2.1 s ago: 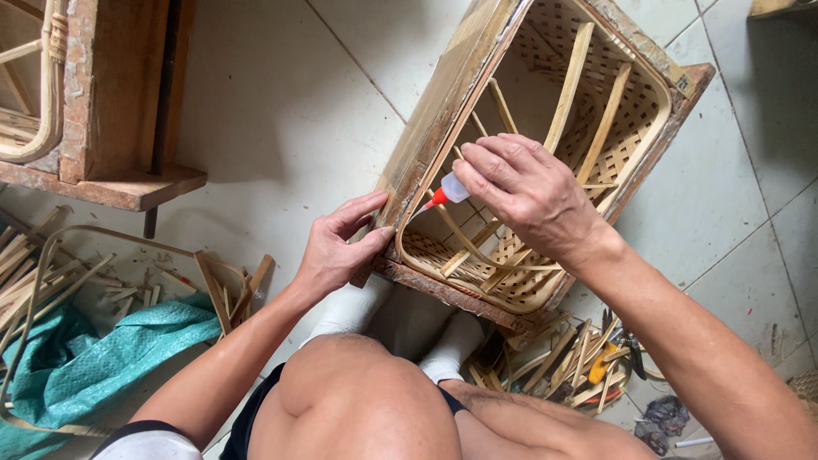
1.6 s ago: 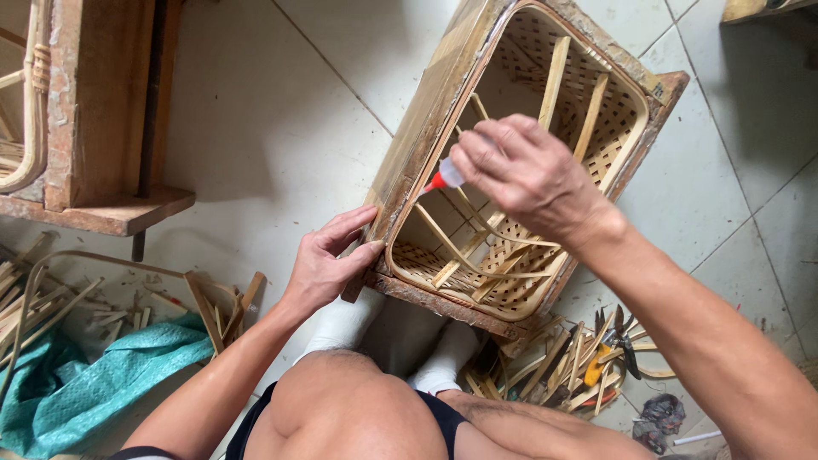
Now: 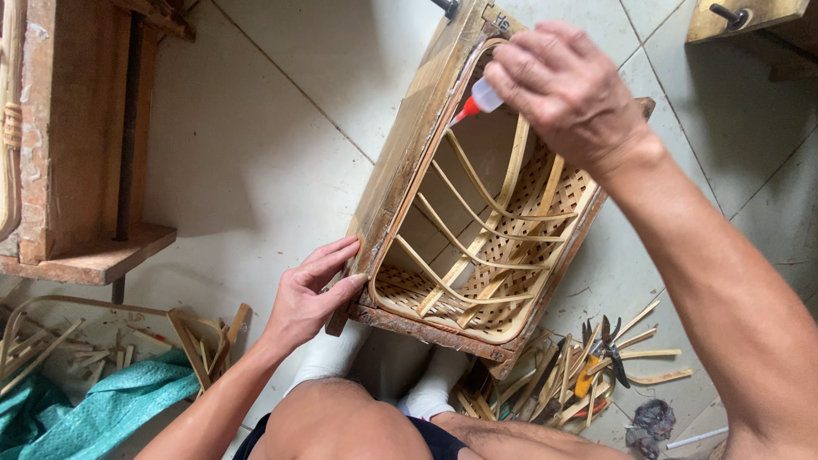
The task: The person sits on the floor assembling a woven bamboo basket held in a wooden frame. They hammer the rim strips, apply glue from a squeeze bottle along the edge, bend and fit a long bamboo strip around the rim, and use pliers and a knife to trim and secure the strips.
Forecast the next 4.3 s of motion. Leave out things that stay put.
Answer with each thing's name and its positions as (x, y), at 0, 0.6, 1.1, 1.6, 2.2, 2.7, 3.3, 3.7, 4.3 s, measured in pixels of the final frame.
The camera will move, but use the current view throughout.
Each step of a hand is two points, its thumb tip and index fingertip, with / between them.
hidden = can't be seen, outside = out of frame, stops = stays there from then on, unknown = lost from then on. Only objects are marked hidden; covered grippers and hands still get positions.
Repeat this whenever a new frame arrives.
woven bamboo basket in wooden frame: (483, 192) (481, 192) (481, 198) (487, 195) (480, 194) (481, 197) (481, 200) (477, 199) (460, 197)
glue squeeze bottle with red nozzle: (486, 96) (494, 82) (545, 57) (591, 34) (570, 100) (598, 123) (623, 138) (622, 137) (568, 262)
left hand: (358, 282)/(358, 244) (350, 287)/(352, 248) (346, 289)/(348, 250) (343, 290)/(344, 247) (342, 287)/(344, 245) (340, 288)/(343, 247) (337, 288)/(340, 245) (336, 289)/(339, 246) (323, 291)/(324, 247)
right hand: (506, 80)/(493, 66) (527, 65)/(513, 53) unknown

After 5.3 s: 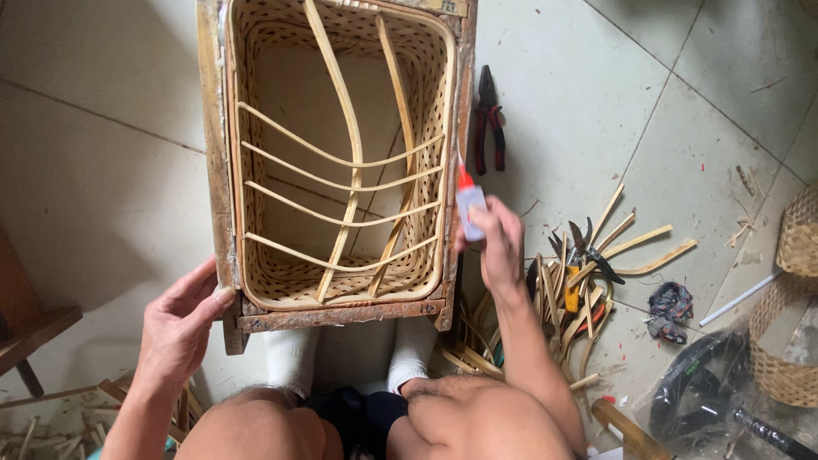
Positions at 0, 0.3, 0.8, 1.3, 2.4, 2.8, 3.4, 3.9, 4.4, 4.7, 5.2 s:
woven bamboo basket in wooden frame: (339, 153) (341, 152) (346, 155) (348, 156) (351, 165) (359, 163) (366, 147) (368, 139) (343, 147) (348, 156) (345, 174)
glue squeeze bottle with red nozzle: (470, 208) (460, 239) (463, 293) (457, 294) (453, 306) (443, 305) (406, 306) (416, 286) (562, 187) (545, 173) (542, 170)
left hand: (224, 295)/(218, 257) (226, 293)/(220, 255) (228, 291)/(222, 252) (228, 287)/(224, 250) (256, 305)/(230, 263) (260, 301)/(232, 258) (264, 298)/(236, 254) (264, 297)/(239, 257) (141, 154)/(189, 149) outside/(224, 19) outside
right hand: (475, 210)/(463, 212) (468, 243)/(457, 248) (472, 295)/(459, 297) (463, 296)/(453, 301) (458, 321)/(458, 291) (449, 319)/(446, 290) (414, 323)/(406, 290) (422, 300)/(419, 268) (544, 180)/(558, 175) (529, 158)/(546, 156) (478, 41)/(447, 47)

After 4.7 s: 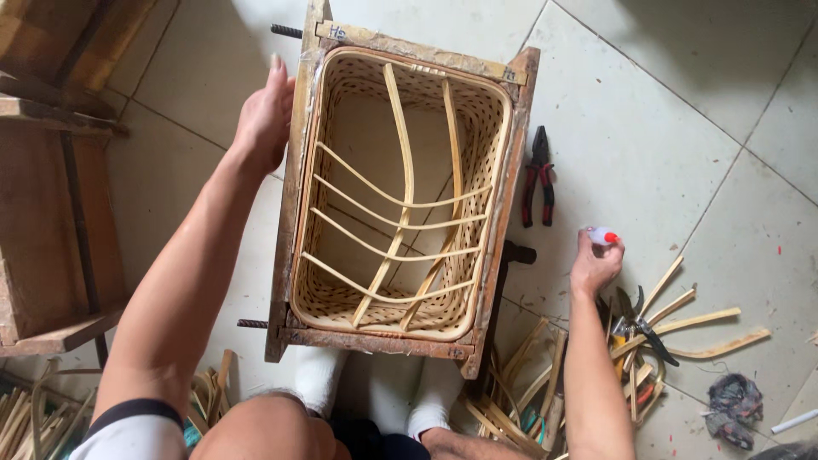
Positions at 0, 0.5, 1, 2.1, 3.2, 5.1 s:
woven bamboo basket in wooden frame: (403, 198) (398, 210) (380, 215) (414, 141) (392, 148) (392, 148)
bunch of bent brown bamboo strips: (210, 394) (210, 394) (210, 394) (210, 394) (247, 367) hidden
left hand: (276, 52)/(317, 73) (306, 6)/(337, 43) outside/(297, 19) (321, 282)/(288, 251) (258, 379)/(240, 377) (416, 199)/(428, 136)
right hand: (583, 219)/(602, 220) (540, 106)/(509, 109) (562, 61)/(515, 77) (464, 295)/(453, 279) (413, 312)/(411, 300) (471, 350)/(470, 342)

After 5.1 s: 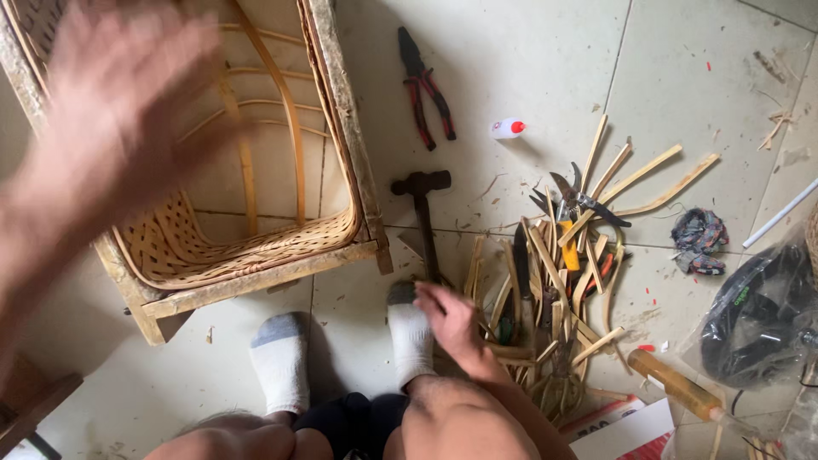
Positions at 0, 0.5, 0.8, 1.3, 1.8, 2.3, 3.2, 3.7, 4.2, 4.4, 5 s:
woven bamboo basket in wooden frame: (204, 128) (216, 123) (224, 144) (220, 172) (224, 161) (233, 127) (249, 145) (248, 145) (229, 123) (227, 113) (197, 140)
black-bladed knife with wooden handle: (524, 284) (524, 284) (524, 284) (524, 284) (524, 273) (526, 264) (372, 313) (380, 310) (114, 402) (61, 413) (132, 416)
left hand: (248, 161)/(218, 80) (277, 279)/(256, 230) (291, 289)/(265, 232) (311, 301)/(305, 259) (315, 291)/(302, 253) (330, 278)/(312, 232) (345, 275)/(349, 232) (346, 276)/(352, 231) (179, 280)/(160, 244) (207, 269)/(162, 230) (214, 282)/(143, 249)
right hand: (425, 286)/(423, 278) (438, 150)/(449, 124) (434, 170)/(445, 139) (496, 286)/(495, 277) (522, 267)/(536, 252) (534, 245)/(540, 232) (418, 278)/(401, 237) (440, 285)/(411, 246) (287, 337)/(266, 293) (251, 336)/(235, 292) (292, 358)/(271, 304)

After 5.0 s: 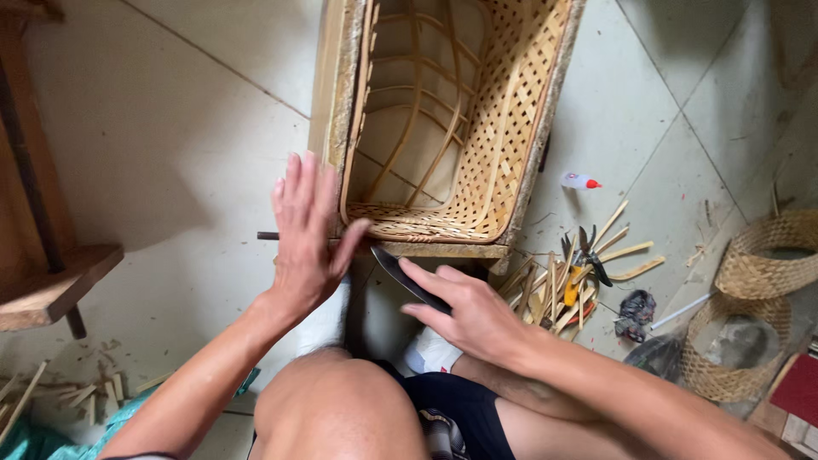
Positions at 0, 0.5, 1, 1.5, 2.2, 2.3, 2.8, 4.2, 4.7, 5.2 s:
woven bamboo basket in wooden frame: (445, 109) (445, 102) (448, 80) (435, 68) (432, 68) (434, 70) (428, 68) (435, 91) (440, 87) (422, 103)
black-bladed knife with wooden handle: (454, 313) (611, 256) (556, 92) outside outside outside hidden outside outside outside
left hand: (369, 224)/(341, 172) (387, 257)/(405, 221) (399, 97)/(320, 12) (384, 85)/(366, 22) (389, 86)/(380, 36) (389, 91)/(376, 38) (372, 89)/(330, 21) (354, 50)/outside outside outside
right hand: (418, 312)/(410, 261) (595, 206)/(586, 205) (525, 94)/(503, 66) outside outside outside outside outside outside outside

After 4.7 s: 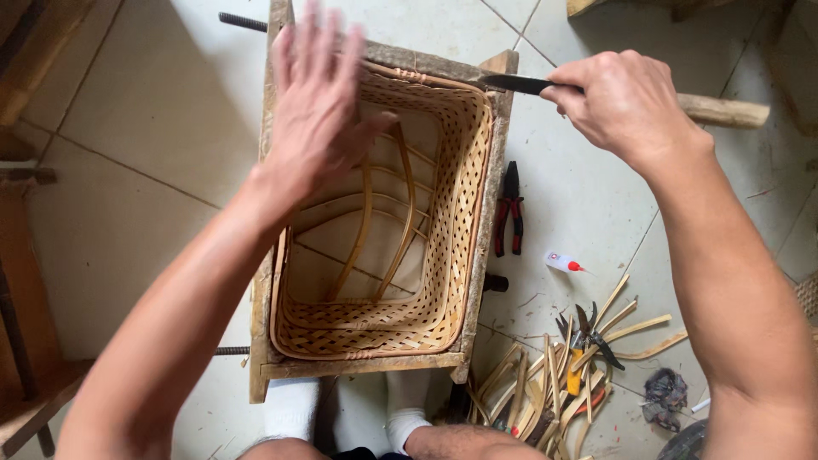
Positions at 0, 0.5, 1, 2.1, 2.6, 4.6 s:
woven bamboo basket in wooden frame: (383, 204) (379, 210) (378, 207) (385, 200) (385, 200) (391, 169)
black-bladed knife with wooden handle: (620, 100) (594, 69) (555, 247) (560, 201) (528, 273) hidden
left hand: (385, 118)/(348, 19) (389, 52)/(388, 40) (449, 102)/(434, 34) (483, 231)/(473, 200) (493, 239)/(472, 198) (237, 363)/(213, 351)
right hand: (551, 94)/(550, 87) (538, 86)/(543, 93) (537, 208)/(539, 217) (518, 183)/(534, 207) (505, 229)/(509, 244) (539, 301)/(556, 280)

